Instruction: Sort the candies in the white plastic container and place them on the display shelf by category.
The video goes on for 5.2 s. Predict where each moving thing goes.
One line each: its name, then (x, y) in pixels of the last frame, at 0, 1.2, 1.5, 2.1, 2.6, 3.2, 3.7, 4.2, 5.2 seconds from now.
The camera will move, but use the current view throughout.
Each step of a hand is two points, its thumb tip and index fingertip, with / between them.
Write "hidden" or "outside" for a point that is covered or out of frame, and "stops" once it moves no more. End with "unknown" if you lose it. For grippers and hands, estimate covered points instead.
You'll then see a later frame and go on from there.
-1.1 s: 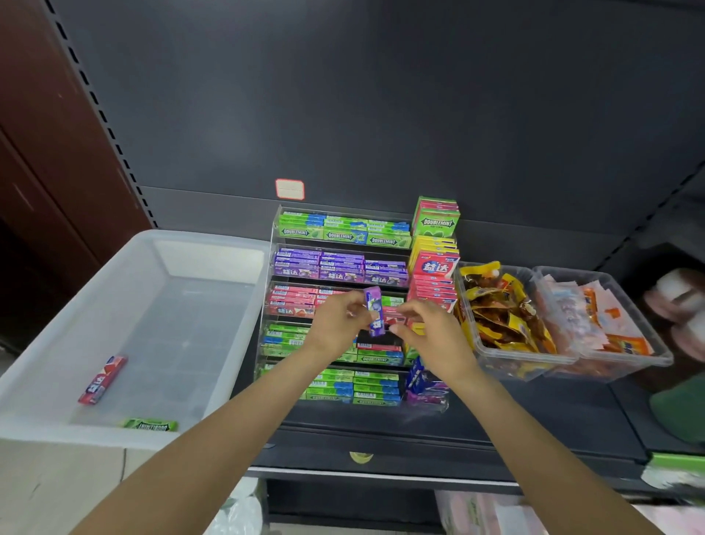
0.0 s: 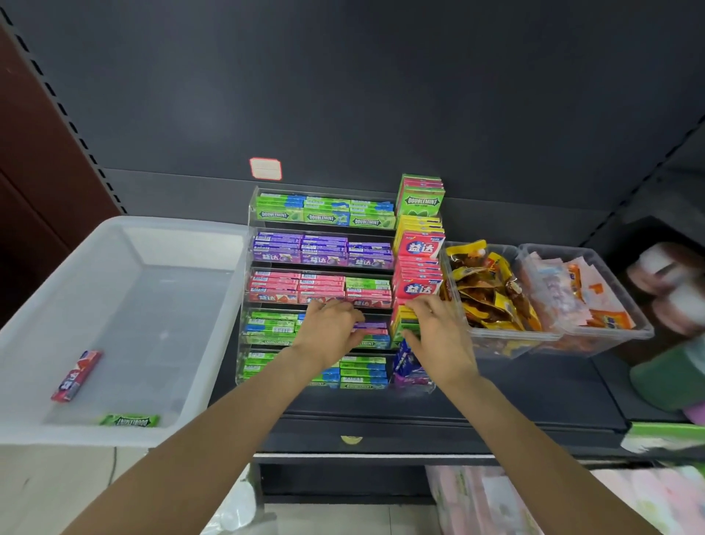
red gum pack: (76, 375) (52, 383) (93, 352) (129, 313) (132, 311) (251, 288) (401, 279) (420, 278) (411, 285)
green Doublemint gum pack: (130, 420) (130, 420) (130, 420) (136, 417) (149, 373) (218, 280) (356, 302) (375, 319) (374, 322)
left hand: (365, 325)/(363, 310) (2, 360)/(5, 320) (23, 349)/(32, 311) (129, 416)/(155, 368) (138, 382)/(148, 353) (221, 295)/(221, 285) (338, 306)/(351, 297) (346, 319)/(370, 304) (340, 327)/(368, 308)
right hand: (403, 324)/(404, 293) (98, 376)/(94, 355) (131, 351)/(146, 342) (168, 322)/(183, 313) (170, 322)/(184, 315) (271, 301)/(285, 290) (407, 292)/(411, 289) (421, 287)/(424, 280) (410, 293)/(413, 288)

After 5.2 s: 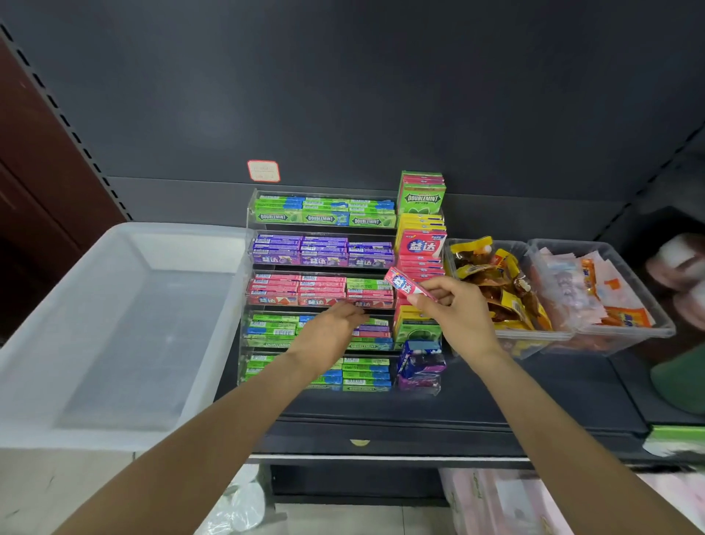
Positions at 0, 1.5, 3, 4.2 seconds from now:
red gum pack: (407, 285) (356, 229) (362, 237) (363, 240)
left hand: (340, 328)/(369, 308) (333, 222)/(342, 218) (327, 240)/(348, 221) (343, 255)/(356, 233)
right hand: (408, 292)/(411, 287) (378, 255)/(376, 224) (375, 270)/(363, 240) (386, 275)/(363, 237)

